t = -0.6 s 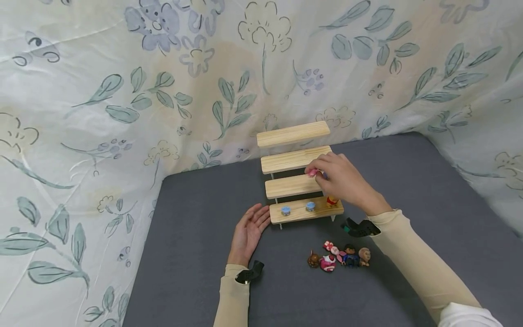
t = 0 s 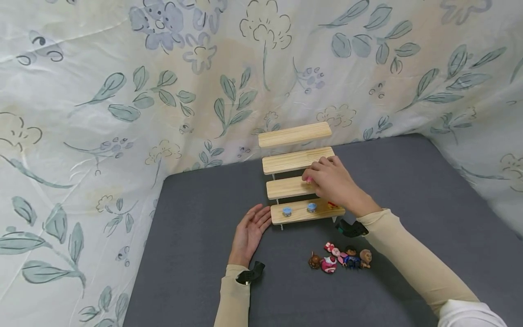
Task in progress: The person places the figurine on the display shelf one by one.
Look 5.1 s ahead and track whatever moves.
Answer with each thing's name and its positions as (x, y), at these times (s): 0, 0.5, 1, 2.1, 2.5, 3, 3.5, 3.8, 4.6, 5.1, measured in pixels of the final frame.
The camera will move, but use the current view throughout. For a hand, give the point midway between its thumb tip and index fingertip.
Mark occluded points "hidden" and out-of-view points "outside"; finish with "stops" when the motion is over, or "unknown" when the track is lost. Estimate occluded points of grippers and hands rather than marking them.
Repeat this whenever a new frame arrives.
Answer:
right hand: (309, 180) (309, 179) (308, 175) (306, 175) (306, 172) (310, 190) (308, 214) (308, 224) (312, 253) (313, 259)

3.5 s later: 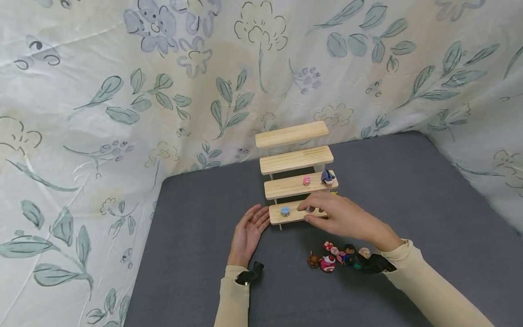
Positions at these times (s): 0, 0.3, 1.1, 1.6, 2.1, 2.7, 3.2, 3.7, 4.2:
small brown figurine: (314, 261) (314, 261) (314, 261) (312, 258) (313, 256) (313, 255) (311, 255) (309, 251) (309, 245)
right hand: (303, 216) (303, 226) (308, 254) (309, 260) (308, 258) (310, 257) (310, 257) (309, 251) (308, 246)

